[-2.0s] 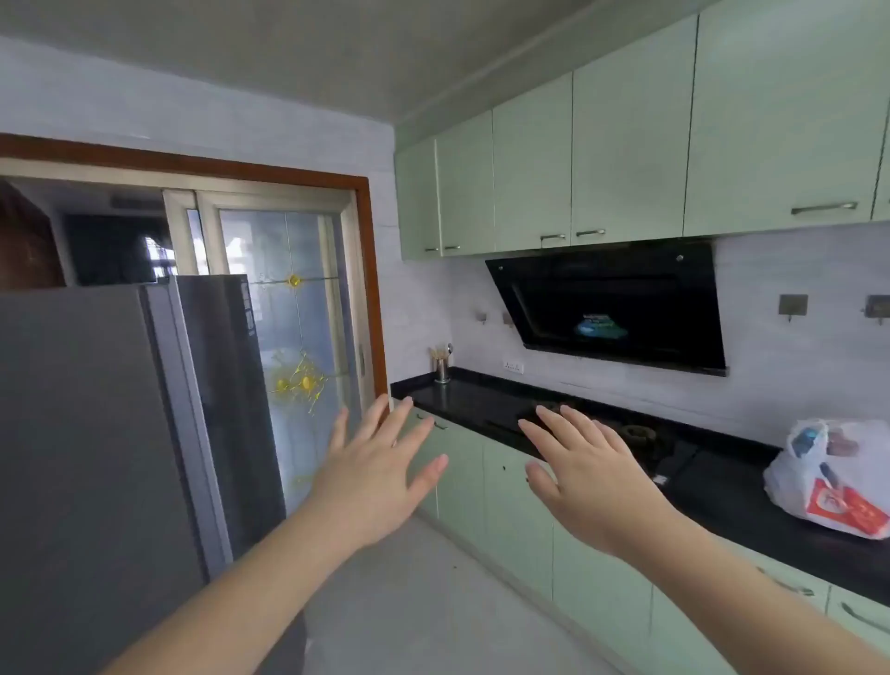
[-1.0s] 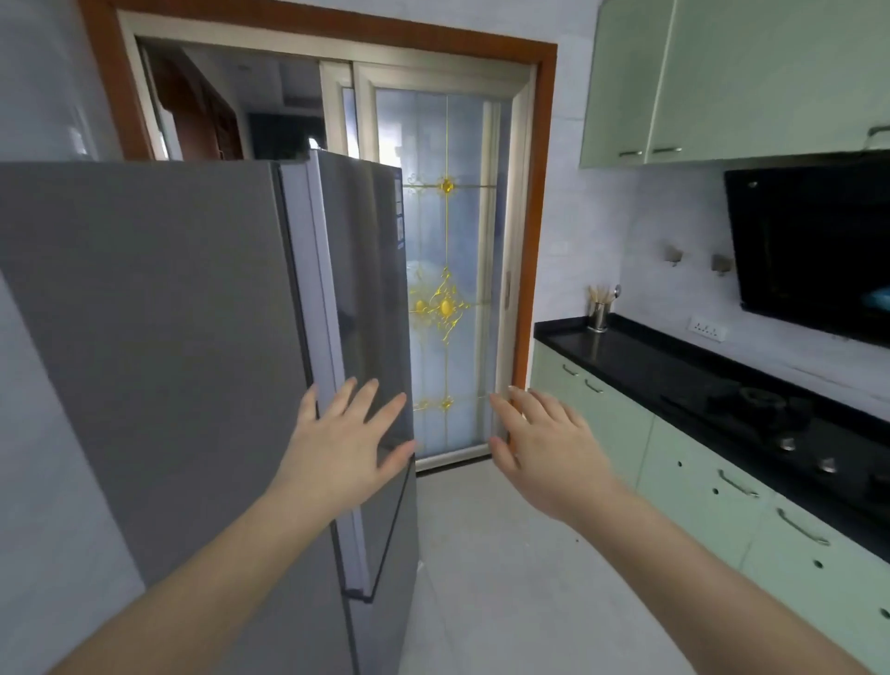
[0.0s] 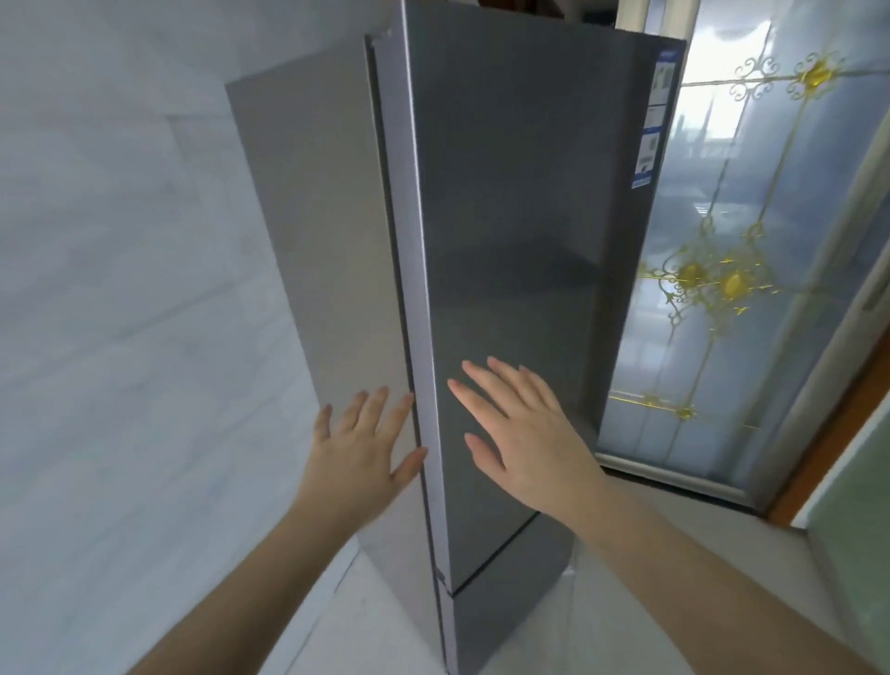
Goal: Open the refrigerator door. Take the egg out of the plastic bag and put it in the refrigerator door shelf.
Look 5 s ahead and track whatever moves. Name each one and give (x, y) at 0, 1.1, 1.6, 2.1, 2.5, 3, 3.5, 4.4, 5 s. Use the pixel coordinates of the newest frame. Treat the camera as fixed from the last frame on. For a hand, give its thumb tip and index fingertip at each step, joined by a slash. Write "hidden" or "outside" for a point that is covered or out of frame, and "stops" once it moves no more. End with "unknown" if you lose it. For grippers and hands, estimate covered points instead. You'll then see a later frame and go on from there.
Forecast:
upper refrigerator door: (521, 278) (525, 259) (601, 289) (769, 328) (783, 313) (785, 288) (782, 268) (773, 255) (758, 258)
left hand: (423, 444)/(401, 404) (450, 417)/(430, 416) (578, 503)/(549, 495) (692, 450)/(676, 431) (756, 436)/(762, 395) (716, 388)/(727, 351) (705, 350)/(715, 314) (750, 331)/(740, 298) (791, 346)/(768, 316)
right hand: (470, 433)/(457, 383) (442, 333)/(439, 331) (580, 411)/(587, 397) (818, 453)/(810, 419) outside (840, 426)/(876, 394) outside outside outside

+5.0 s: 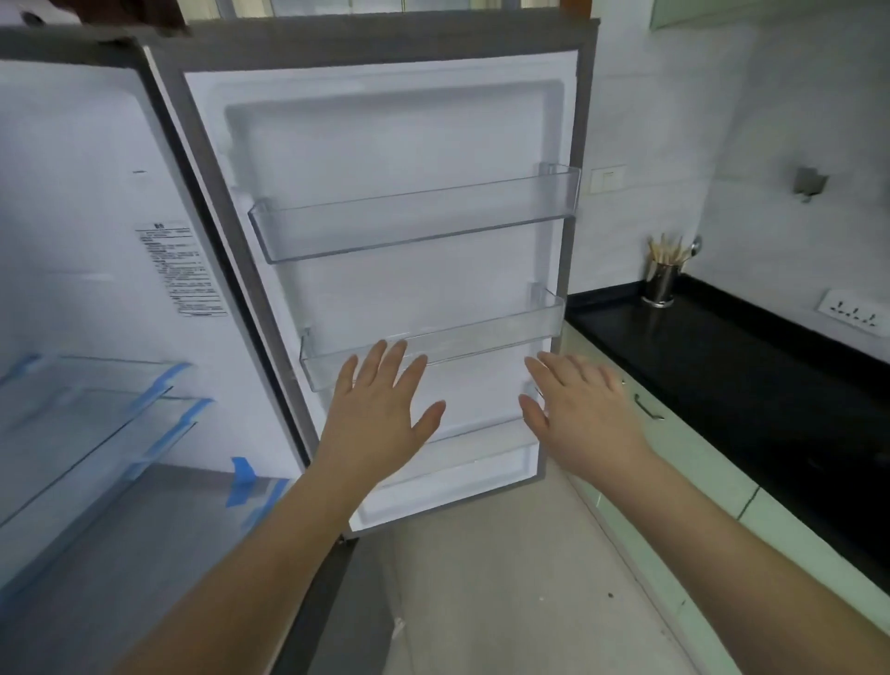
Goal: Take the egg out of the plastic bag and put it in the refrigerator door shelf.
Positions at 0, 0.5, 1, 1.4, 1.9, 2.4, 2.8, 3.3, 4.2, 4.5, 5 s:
left hand: (440, 399)/(417, 358) (530, 503)/(526, 433) outside unknown
right hand: (526, 394)/(537, 372) (631, 522)/(654, 462) outside unknown

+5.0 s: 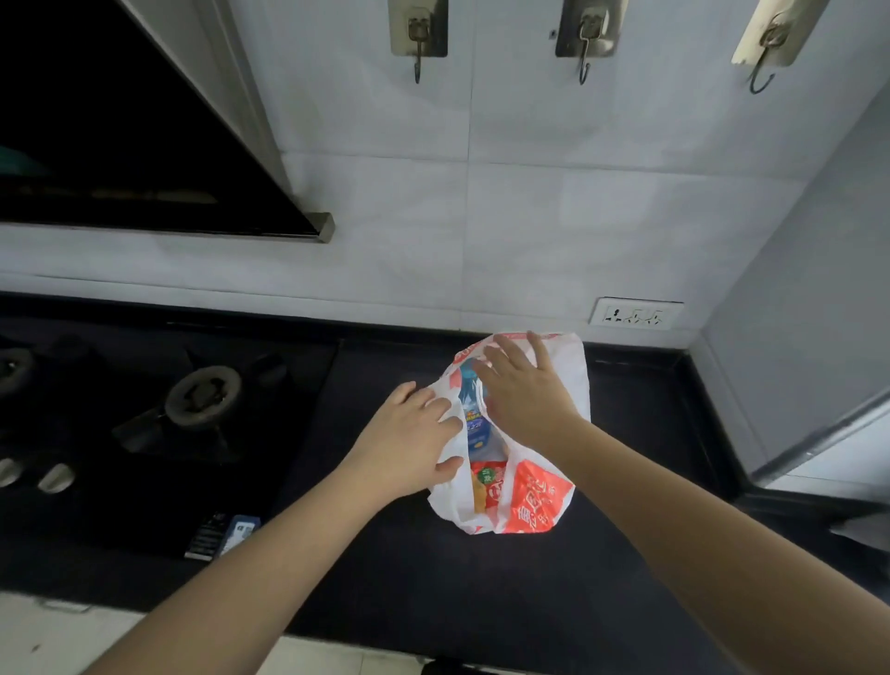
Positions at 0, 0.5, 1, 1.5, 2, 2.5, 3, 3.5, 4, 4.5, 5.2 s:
white and red plastic bag: (508, 448) (507, 445) (508, 441) (510, 466) (499, 476) (495, 473) (492, 477) (503, 465) (499, 465) stops
left hand: (464, 453)/(458, 421) (455, 421)/(430, 398) (446, 405)/(443, 340) (447, 426)/(435, 372) (433, 445)/(429, 404) (444, 459)/(444, 450) (419, 485)/(419, 470) (485, 487)/(486, 450) (467, 513)/(458, 505) (455, 516)/(436, 514) (437, 513)/(424, 511)
right hand: (484, 397)/(473, 361) (565, 358)/(603, 388) (611, 372)/(604, 357) (601, 402)/(594, 390) (590, 449)/(582, 423) (569, 448)/(573, 426) (573, 461)/(572, 450) (521, 514)/(515, 508) (511, 545)/(500, 523) (502, 539)/(496, 511) (507, 534)/(502, 504)

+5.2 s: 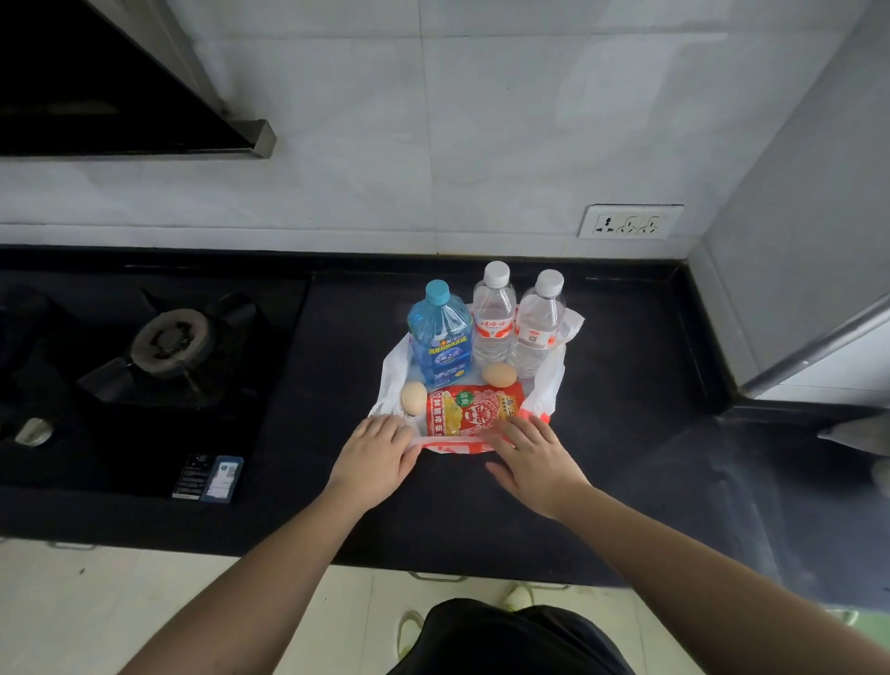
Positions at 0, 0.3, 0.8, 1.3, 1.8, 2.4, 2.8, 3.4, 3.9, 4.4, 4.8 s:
pale brown egg: (413, 398) (413, 398) (413, 398) (416, 396) (418, 397) (421, 397) (413, 396) (341, 429) (213, 490) (161, 602) outside
brown egg: (499, 374) (499, 374) (499, 374) hidden hidden hidden (492, 389) (453, 402) (367, 429) (322, 485) (209, 655)
left hand: (415, 443)/(405, 441) (407, 460)/(409, 437) (411, 419)/(405, 414) (426, 412)/(410, 383) (425, 417)/(414, 377) (437, 418)/(416, 379) (436, 413)/(409, 377) (360, 465)/(358, 409) (232, 534)/(226, 452) (202, 601)/(168, 560) outside
right hand: (486, 460)/(483, 431) (516, 451)/(514, 414) (522, 410)/(524, 398) (488, 392)/(480, 362) (493, 391)/(489, 364) (493, 395)/(488, 369) (480, 384)/(488, 369) (451, 398)/(442, 386) (354, 433)/(336, 412) (313, 489)/(296, 476) outside/(157, 674)

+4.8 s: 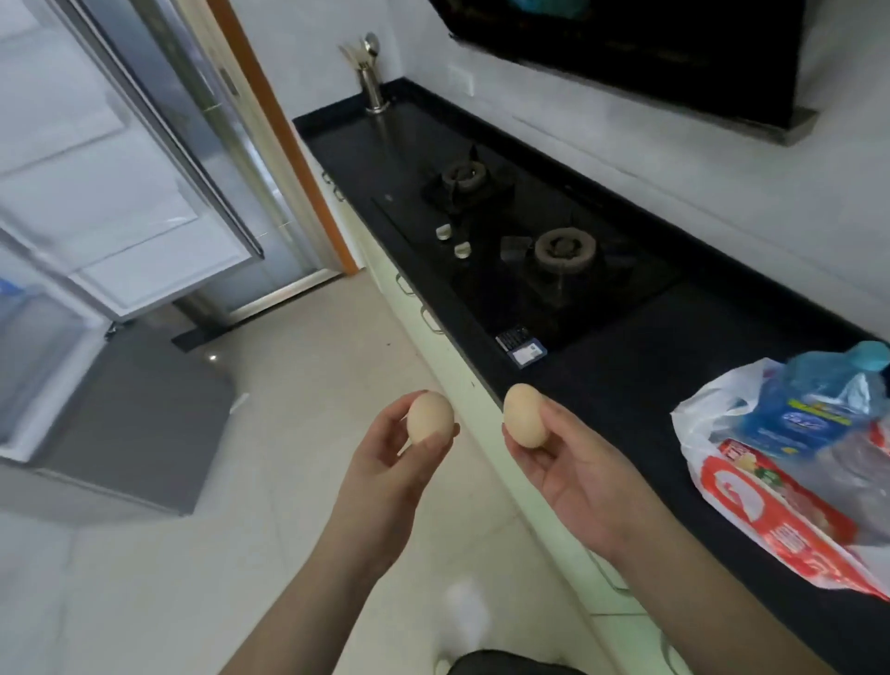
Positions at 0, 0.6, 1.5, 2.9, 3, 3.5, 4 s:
pale brown egg: (430, 419) (65, 585) outside outside outside outside outside
brown egg: (526, 415) (173, 514) outside outside outside outside outside
left hand: (449, 436)/(434, 400) (58, 606)/(88, 555) outside outside outside outside outside
right hand: (540, 404)/(514, 394) (176, 502)/(155, 503) outside outside outside outside outside

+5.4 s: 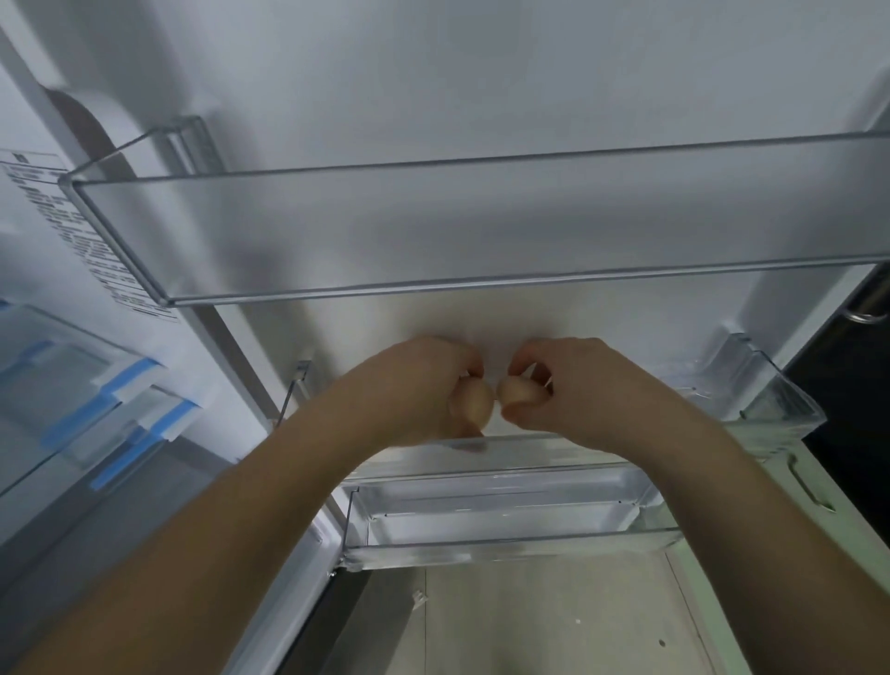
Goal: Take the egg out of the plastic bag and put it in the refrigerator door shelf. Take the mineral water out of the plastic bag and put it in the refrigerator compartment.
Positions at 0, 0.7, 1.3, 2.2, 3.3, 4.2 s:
left hand: (487, 418)/(476, 386) (486, 410)/(473, 364) (470, 411)/(435, 381) outside/(430, 632) unknown
right hand: (505, 406)/(506, 377) (502, 394)/(518, 362) (548, 397)/(537, 381) outside unknown

